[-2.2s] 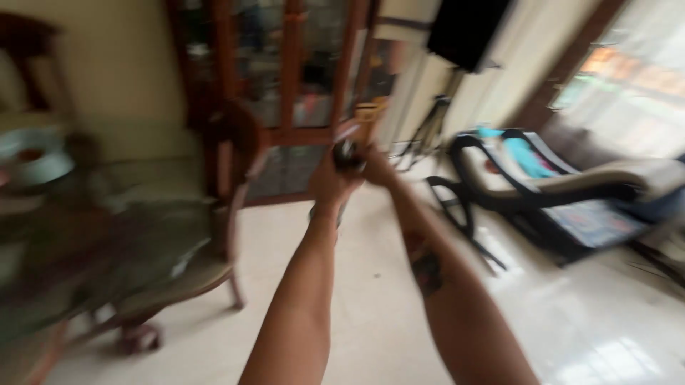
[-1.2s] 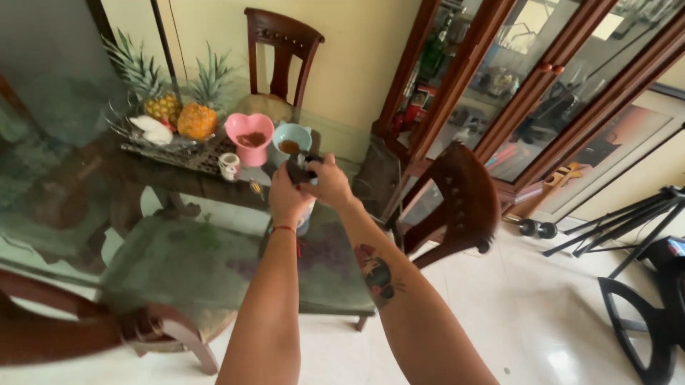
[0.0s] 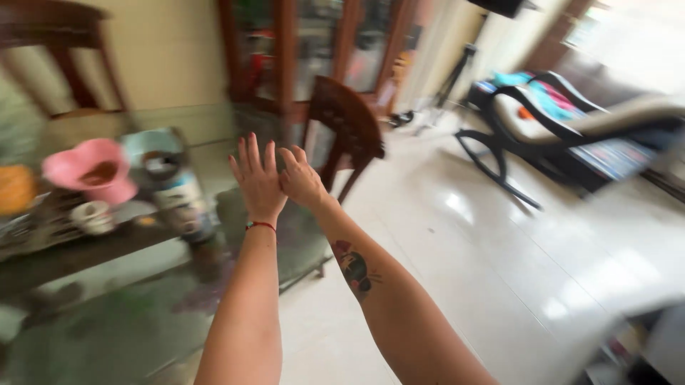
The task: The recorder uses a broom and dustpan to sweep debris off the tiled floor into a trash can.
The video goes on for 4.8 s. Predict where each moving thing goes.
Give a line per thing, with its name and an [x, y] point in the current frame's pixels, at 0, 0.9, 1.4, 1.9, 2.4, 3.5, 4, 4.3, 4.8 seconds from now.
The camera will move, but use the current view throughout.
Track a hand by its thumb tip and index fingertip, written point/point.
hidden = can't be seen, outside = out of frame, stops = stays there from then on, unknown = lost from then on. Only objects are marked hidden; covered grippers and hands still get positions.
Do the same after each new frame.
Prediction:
dark two-level coffee table: hidden [620, 362] [620, 362] [620, 362] [620, 362] [609, 369] [614, 370] [610, 366] [609, 374]
left hand: [282, 170]/[271, 142] [650, 361]/[683, 337] outside outside outside/[567, 382] outside/[548, 378] [534, 375]/[546, 367] [532, 379]/[546, 368] outside/[548, 374]
right hand: [284, 177]/[283, 148] [660, 363]/outside outside outside outside outside outside outside outside

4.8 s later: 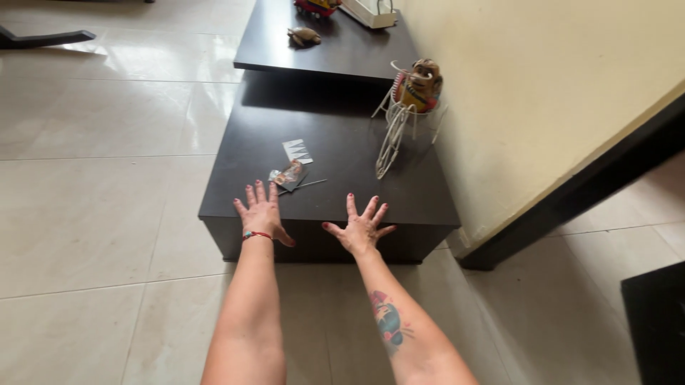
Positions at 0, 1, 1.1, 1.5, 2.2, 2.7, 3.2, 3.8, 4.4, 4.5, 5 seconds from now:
dark two-level coffee table: [326, 115] [339, 125] [339, 125] [335, 127] [336, 121] [327, 112] [327, 114] [339, 122] [334, 114] [329, 117] [304, 131]
left hand: [292, 246]/[267, 179] [259, 196]/[231, 207] [260, 196]/[232, 209] [261, 201]/[232, 214] [275, 197]/[249, 191] [280, 194]/[280, 183] [261, 176]/[266, 169] [264, 167]/[235, 185] [250, 186]/[224, 208] [244, 191]/[219, 213] [235, 205]/[189, 199]
right hand: [322, 226]/[351, 194] [332, 215]/[353, 194] [333, 215]/[355, 195] [334, 217]/[354, 195] [363, 207]/[371, 192] [413, 189]/[447, 177] [400, 189]/[436, 181] [413, 196]/[446, 187] [415, 205]/[445, 192] [413, 207]/[443, 194] [399, 219]/[424, 202]

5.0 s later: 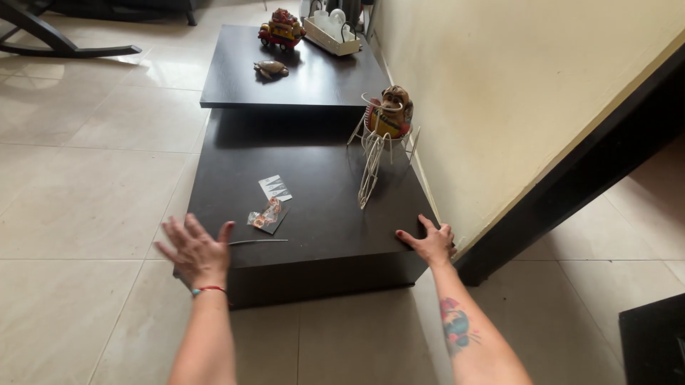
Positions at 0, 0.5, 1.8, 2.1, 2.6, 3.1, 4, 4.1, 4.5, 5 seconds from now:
dark two-level coffee table: [300, 144] [307, 129] [319, 131] [312, 132] [315, 131] [317, 133] [305, 102] stops
left hand: [227, 220]/[180, 215] [243, 200]/[211, 196] [325, 184]/[301, 179] [329, 197]/[299, 184] [331, 193]/[296, 180] [338, 198]/[316, 174] [324, 250]/[315, 204] [315, 254]/[306, 204] [256, 268]/[259, 199] [298, 66]/outside
right hand: [396, 233]/[423, 215] [406, 247]/[422, 205] [395, 234]/[418, 195] [392, 238]/[414, 196] [395, 232]/[417, 191] [397, 234]/[417, 193] [363, 239]/[370, 196] [362, 243]/[367, 196] [375, 277]/[385, 203] [473, 116]/[509, 33]

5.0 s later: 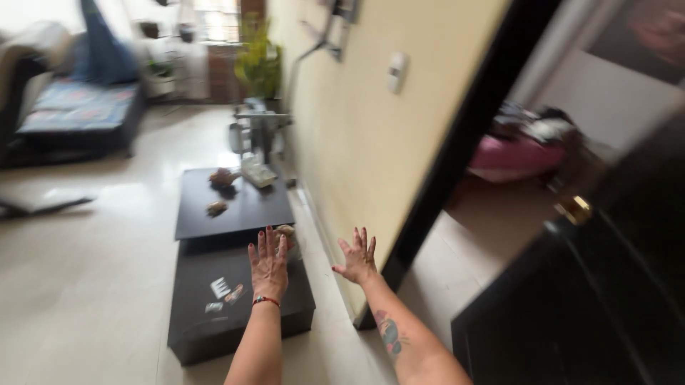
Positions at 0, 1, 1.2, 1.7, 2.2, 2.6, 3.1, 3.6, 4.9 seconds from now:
left hand: [272, 269]/[281, 236] [415, 295]/[439, 276] [408, 317]/[435, 297] outside unknown
right hand: [332, 271]/[340, 240] [441, 338]/[468, 313] [435, 356]/[465, 332] outside unknown

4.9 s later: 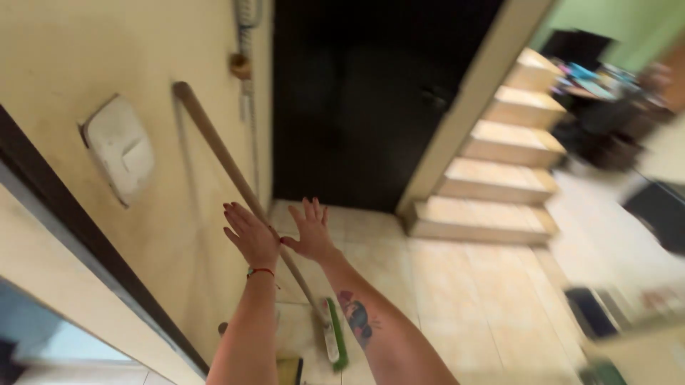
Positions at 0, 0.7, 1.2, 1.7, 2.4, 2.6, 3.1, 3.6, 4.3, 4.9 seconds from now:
wooden-handled broom with green bristles: [280, 248] [282, 266] [300, 299] outside hidden hidden hidden hidden hidden outside
left hand: [266, 226]/[233, 203] [278, 231]/[256, 227] [302, 276]/[279, 269] outside unknown
right hand: [281, 244]/[291, 207] [261, 251]/[264, 238] [284, 285]/[287, 274] outside unknown

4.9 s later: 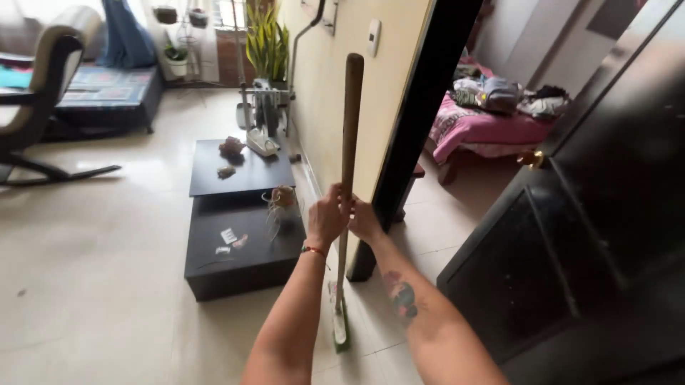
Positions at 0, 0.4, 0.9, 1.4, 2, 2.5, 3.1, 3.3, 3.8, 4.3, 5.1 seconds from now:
wooden-handled broom with green bristles: [345, 214] [364, 169] [378, 123] [384, 91] [355, 108] [353, 101] [341, 121] [342, 121] [356, 111] [344, 121] [356, 117]
left hand: [345, 186]/[340, 177] [371, 155]/[367, 141] [382, 128]/[374, 115] [386, 107]/[386, 97] [375, 118]/[370, 117] [375, 110]/[370, 117] [356, 136]/[357, 134] [354, 141]/[352, 134] [378, 116]/[375, 122] [362, 139]/[361, 136] [377, 130]/[373, 132]
right hand: [339, 204]/[341, 185] [366, 175]/[366, 169] [400, 54]/[379, 67] [430, 23]/[428, 30] [381, 89]/[378, 104] [379, 96]/[384, 108] [353, 123]/[355, 128] [347, 127]/[354, 132] [373, 83]/[377, 95] [357, 127]/[359, 130] [380, 119]/[378, 125]

